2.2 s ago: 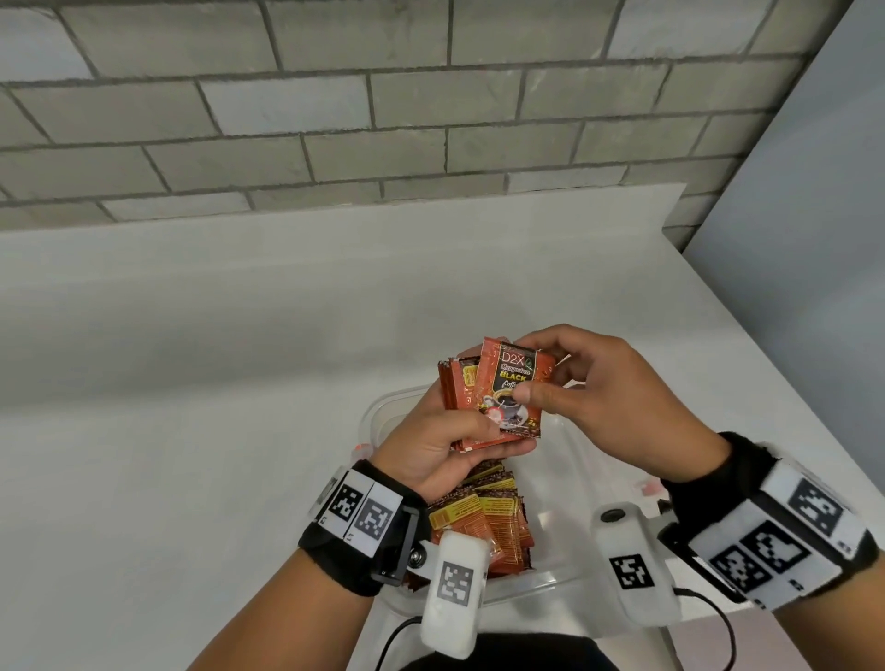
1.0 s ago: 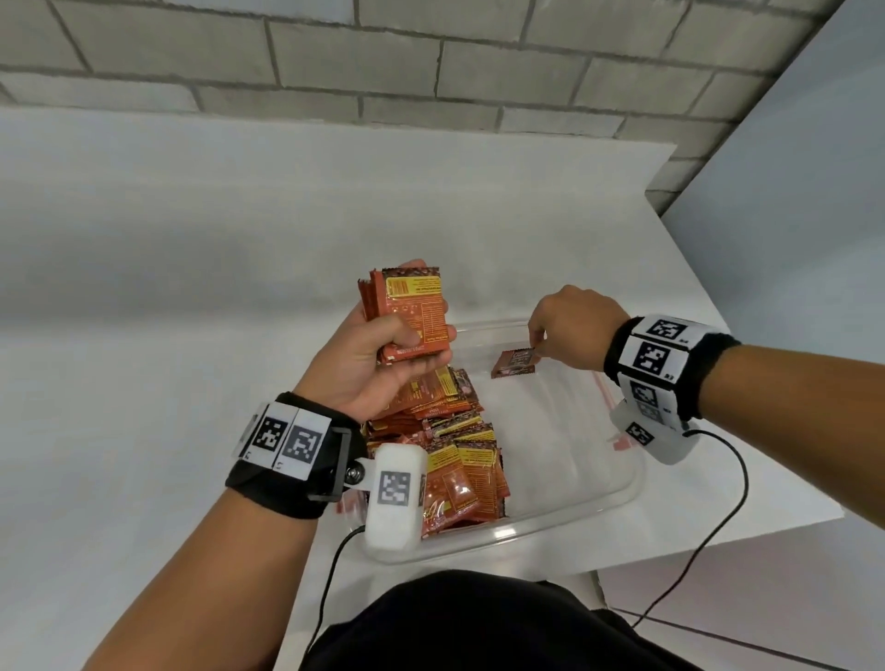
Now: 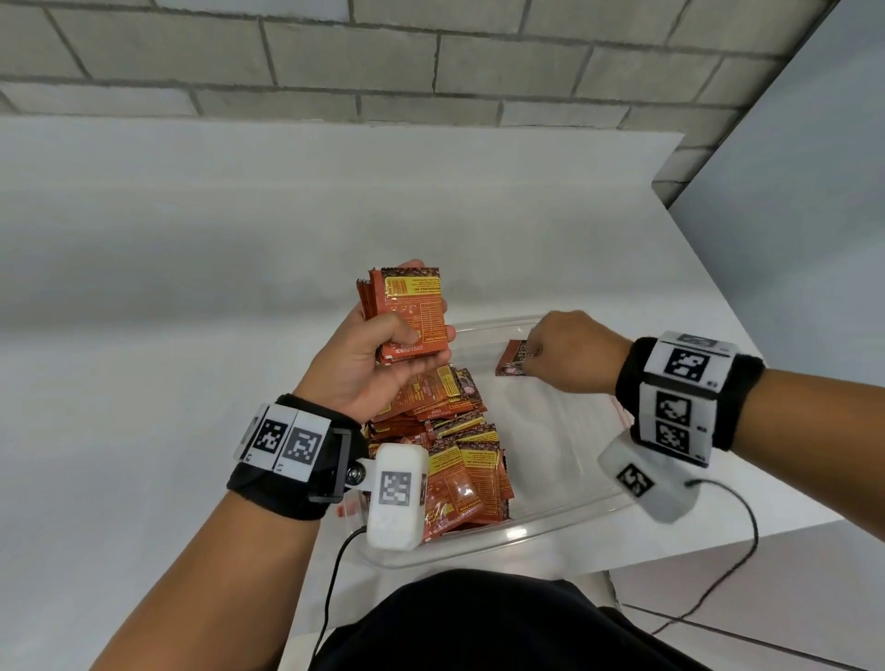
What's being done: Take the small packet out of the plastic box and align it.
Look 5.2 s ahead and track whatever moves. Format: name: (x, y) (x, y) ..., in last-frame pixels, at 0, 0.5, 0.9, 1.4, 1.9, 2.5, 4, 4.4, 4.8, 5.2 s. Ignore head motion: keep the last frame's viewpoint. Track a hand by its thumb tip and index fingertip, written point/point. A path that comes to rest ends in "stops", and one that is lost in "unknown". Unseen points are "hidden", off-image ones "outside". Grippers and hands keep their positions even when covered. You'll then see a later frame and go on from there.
stack of orange coffee packets: (407, 313) (407, 309) (409, 312) (411, 316) (445, 323) (423, 303) (421, 318) (418, 317) (419, 315) (430, 320)
small orange coffee packet: hidden hidden hidden hidden (476, 327) (463, 312) (514, 361) stops
right hand: (531, 361)/(544, 374) (532, 376)/(550, 360) (536, 375)/(524, 364) (546, 349)/(532, 350) (487, 303)/(491, 259) (487, 354)/(481, 343) (542, 344)/(538, 345) (533, 335)/(540, 343) (538, 331)/(547, 339) (550, 321)/(559, 322)

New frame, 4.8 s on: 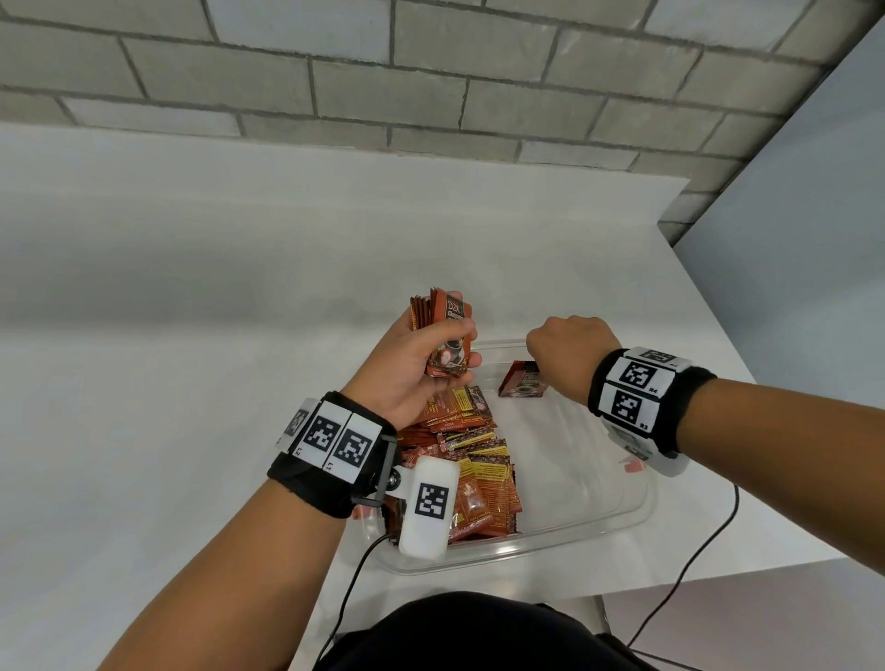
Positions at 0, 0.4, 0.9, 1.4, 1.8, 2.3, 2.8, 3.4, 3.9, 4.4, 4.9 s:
stack of orange coffee packets: (441, 329) (451, 335) (466, 347) (473, 354) (444, 349) (435, 350) (432, 348) (433, 347) (448, 353) (454, 360) (435, 359)
small orange coffee packet: hidden hidden (507, 352) (546, 365) (527, 384) (522, 382) (523, 382) (525, 386) (537, 386) (537, 386) hidden
small orange coffee packet: hidden hidden hidden hidden hidden hidden hidden hidden hidden (505, 358) (537, 387)
left hand: (473, 321)/(469, 301) (468, 334)/(477, 299) (507, 352)/(516, 328) (518, 361)/(506, 322) (473, 334)/(473, 315) (460, 337)/(463, 320) (461, 336)/(463, 314) (461, 336)/(462, 317) (461, 345)/(471, 314) (498, 390)/(504, 338) (455, 341)/(466, 317)
right hand: (550, 353)/(559, 361) (562, 344)/(570, 345) (516, 343)/(514, 311) (549, 350)/(544, 337) (549, 384)/(548, 380) (545, 377)/(549, 371) (550, 359)/(560, 365) (551, 352)/(555, 360) (508, 322)/(517, 322) (518, 341)/(512, 321) (559, 383)/(559, 384)

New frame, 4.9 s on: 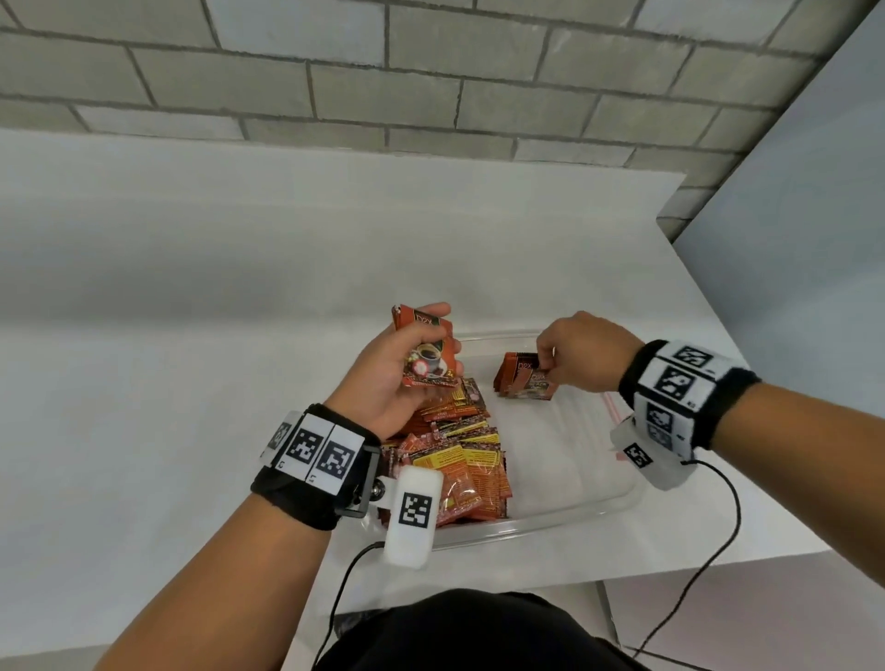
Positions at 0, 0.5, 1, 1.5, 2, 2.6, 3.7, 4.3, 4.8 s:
stack of orange coffee packets: (426, 347) (427, 347) (428, 346) (432, 347) (446, 353) (464, 358) (436, 356) stops
small orange coffee packet: hidden hidden hidden hidden (481, 362) (511, 367) (520, 380) stops
left hand: (444, 329)/(456, 307) (445, 329)/(457, 307) (446, 327)/(460, 306) (445, 331)/(460, 307) (494, 359)/(500, 316) (506, 385)/(513, 330) (463, 335)/(468, 307) stops
right hand: (551, 373)/(550, 374) (543, 373)/(549, 367) (545, 354)/(546, 356) (545, 358)/(546, 352) (490, 344)/(483, 310) (523, 345)/(526, 340) (544, 367)/(539, 370) stops

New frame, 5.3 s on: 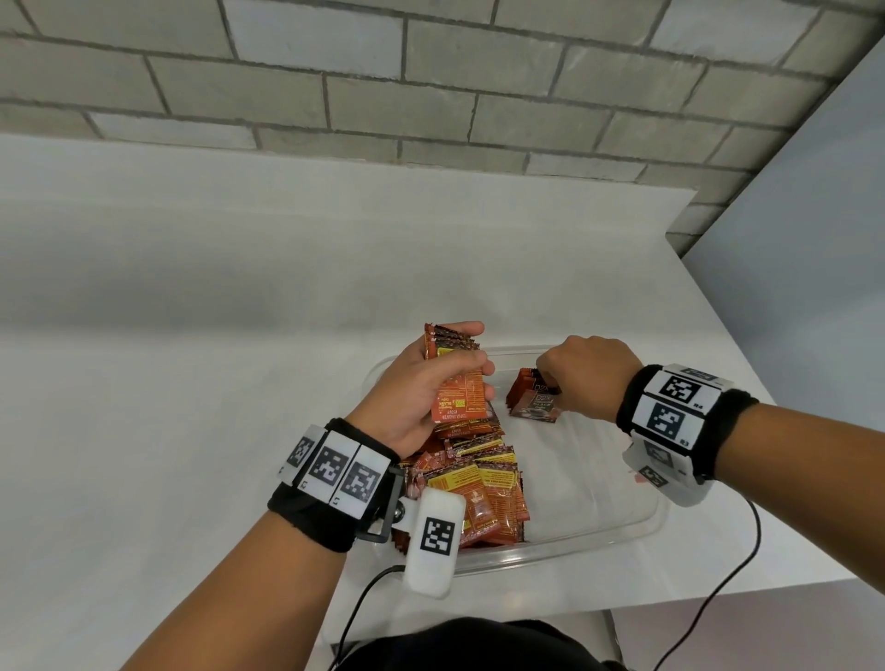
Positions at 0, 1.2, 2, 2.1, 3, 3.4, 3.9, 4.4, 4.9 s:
stack of orange coffee packets: (455, 375) (466, 362) (461, 327) (439, 312) (431, 328) (431, 328) (451, 340) (465, 345) (477, 330)
small orange coffee packet: hidden (517, 355) (544, 355) (546, 386) (533, 400) (532, 400) (542, 404) stops
small orange coffee packet: hidden hidden hidden hidden hidden hidden hidden (514, 311) (522, 344)
left hand: (485, 355)/(489, 326) (501, 324)/(518, 324) (490, 305)/(494, 287) (462, 283)/(470, 270) (452, 300)/(463, 286) (454, 301)/(463, 289) (461, 329)/(470, 309) (483, 303)/(499, 314) (519, 337)/(514, 301)
right hand: (555, 390)/(557, 381) (530, 341)/(537, 323) (562, 352)/(555, 343) (564, 375)/(557, 371) (561, 387)/(557, 389) (563, 379)/(562, 387) (537, 354)/(545, 340) (533, 323)/(548, 321) (532, 325)/(519, 287)

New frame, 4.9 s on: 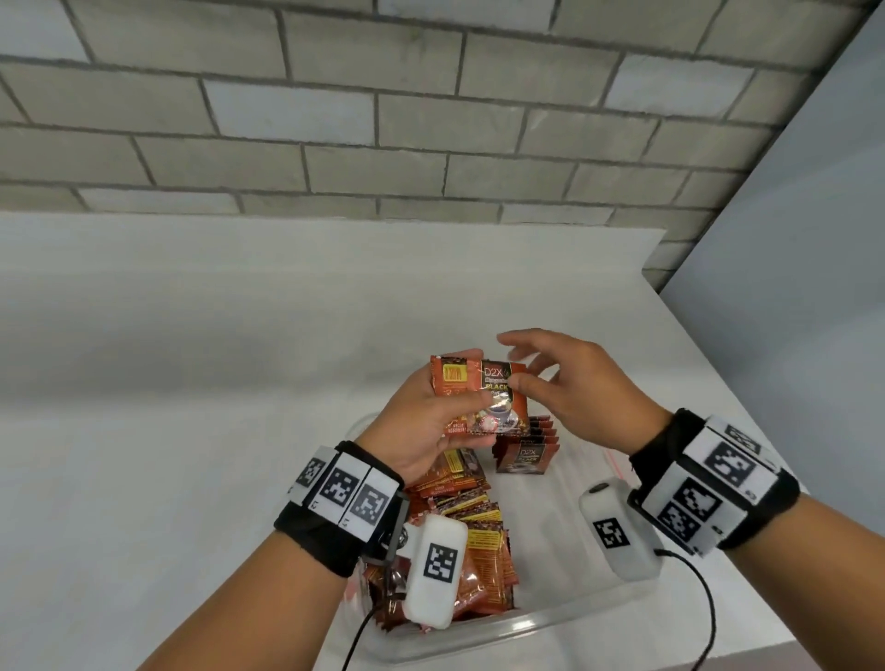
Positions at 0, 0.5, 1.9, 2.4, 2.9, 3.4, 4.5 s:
stack of orange coffee packets: (454, 385) (438, 384) (445, 391) (435, 378) hidden hidden hidden
small orange coffee packet: (498, 397) (526, 461) (524, 459) (525, 463) (525, 463) hidden hidden
small orange coffee packet: hidden hidden hidden (477, 394) (464, 372) (524, 447) (526, 461)
small orange coffee packet: hidden hidden hidden hidden (417, 355) (418, 377) (422, 397)
left hand: (494, 391)/(489, 352) (464, 356)/(461, 349) (453, 374)/(466, 364) (483, 373)/(491, 364) (457, 364)/(463, 336) (448, 363)/(452, 350) (448, 372)/(455, 371)
right hand: (507, 376)/(492, 340) (544, 451)/(539, 453) (536, 432)/(546, 429) (489, 379)/(491, 365) (482, 390)/(484, 377) (537, 427)/(530, 427) (553, 448)/(549, 452)

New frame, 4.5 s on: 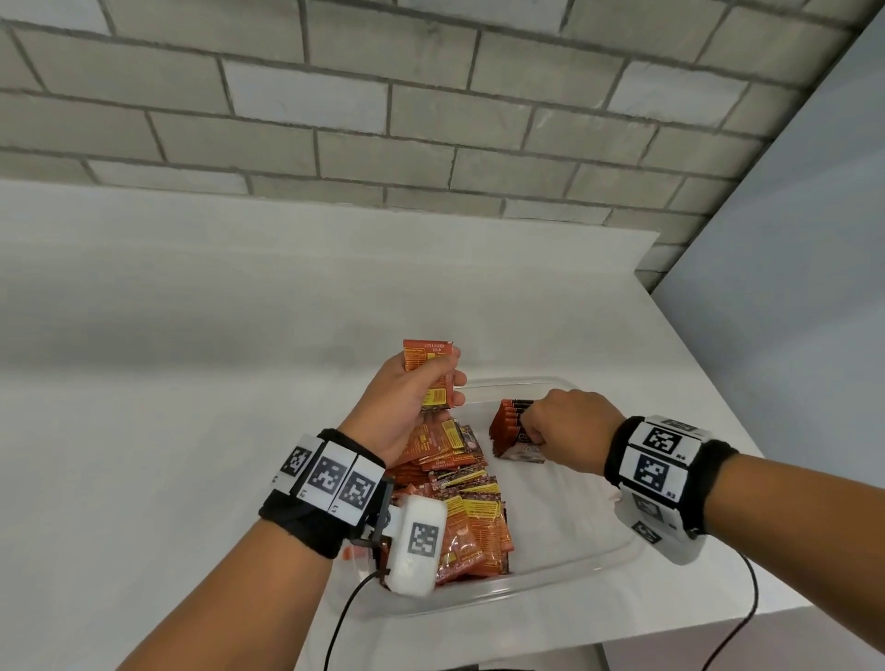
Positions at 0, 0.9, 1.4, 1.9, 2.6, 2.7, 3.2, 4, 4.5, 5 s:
small orange coffee packet: (429, 374) (431, 372) (435, 374) (541, 353) (570, 346) (568, 340) (563, 356) (549, 365) (538, 441) (528, 448)
left hand: (455, 350)/(460, 351) (457, 350)/(461, 351) (445, 364)/(450, 354) (509, 328)/(518, 363) (542, 345)/(543, 352) (541, 346)/(537, 344) (540, 366)/(528, 359) (526, 376)/(518, 368) (475, 338)/(470, 347) (374, 399)/(386, 383)
right hand: (548, 429)/(545, 433) (538, 418)/(538, 424) (526, 416)/(533, 400) (557, 356)/(569, 354) (587, 342)/(589, 330) (589, 334)/(590, 323) (580, 345)/(589, 347) (573, 364)/(572, 353) (552, 431)/(549, 426) (547, 438)/(540, 443)

